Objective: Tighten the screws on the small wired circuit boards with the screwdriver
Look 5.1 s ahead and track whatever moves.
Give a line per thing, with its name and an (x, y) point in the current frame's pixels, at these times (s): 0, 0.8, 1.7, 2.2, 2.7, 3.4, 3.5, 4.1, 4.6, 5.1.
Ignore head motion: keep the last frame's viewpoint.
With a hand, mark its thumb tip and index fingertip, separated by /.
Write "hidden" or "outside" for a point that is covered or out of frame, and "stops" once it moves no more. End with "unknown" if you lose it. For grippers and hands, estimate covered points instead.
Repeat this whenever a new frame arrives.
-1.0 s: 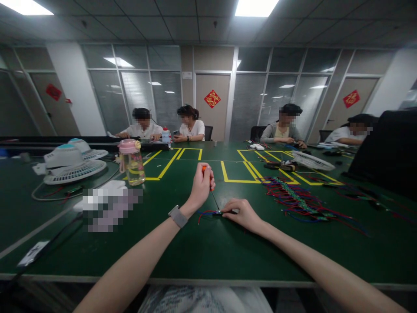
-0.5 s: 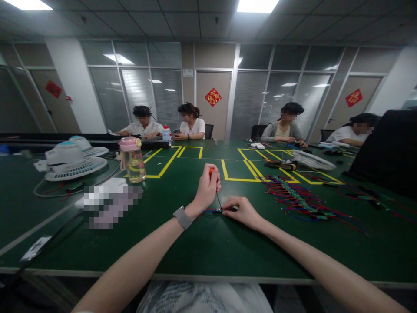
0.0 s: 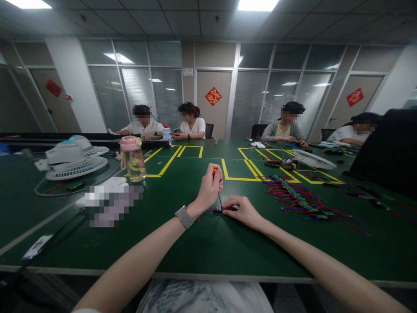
orange and black screwdriver: (218, 184) (220, 185) (219, 185) (220, 186) (223, 186) (226, 186) (226, 187) (222, 186) stops
left hand: (222, 170)/(221, 174) (224, 171)/(225, 176) (222, 170)/(225, 171) (223, 172)/(226, 173) (229, 174)/(233, 170) (231, 171)/(236, 167) (232, 173)/(237, 168) (226, 171)/(231, 168) (225, 169)/(232, 166) (228, 171)/(231, 170)

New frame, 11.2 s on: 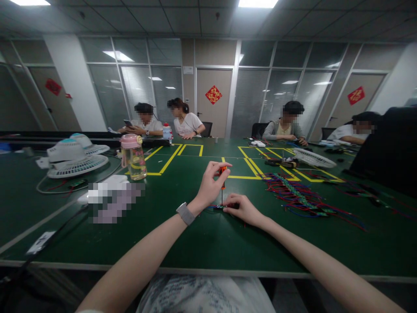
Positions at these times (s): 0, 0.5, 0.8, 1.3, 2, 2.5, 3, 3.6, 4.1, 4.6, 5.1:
left hand: (227, 170)/(232, 166) (228, 170)/(233, 165) (230, 172)/(234, 166) (229, 172)/(233, 164) (233, 174)/(239, 168) (219, 180)/(228, 169) (238, 177)/(246, 172) (233, 172)/(236, 169) (228, 168)/(233, 166) (224, 164)/(229, 161) (222, 165)/(226, 162)
right hand: (223, 210)/(221, 208) (223, 210)/(222, 209) (223, 210)/(222, 209) (223, 209)/(221, 208) (223, 210)/(222, 208) (222, 210)/(221, 208) (223, 209)/(222, 210) (223, 211)/(221, 209) (223, 209)/(220, 208) (219, 207)/(217, 206) (218, 205)/(215, 203)

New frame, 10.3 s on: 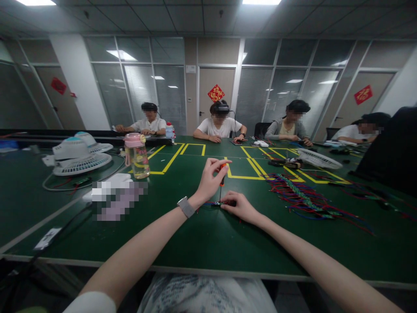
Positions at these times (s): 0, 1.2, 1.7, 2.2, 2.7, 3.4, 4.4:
left hand: (228, 168)/(231, 163) (225, 166)/(228, 160) (224, 165)/(228, 159) (224, 165)/(225, 160) (226, 166)/(228, 161) (226, 166)/(228, 161) (222, 164)/(225, 156)

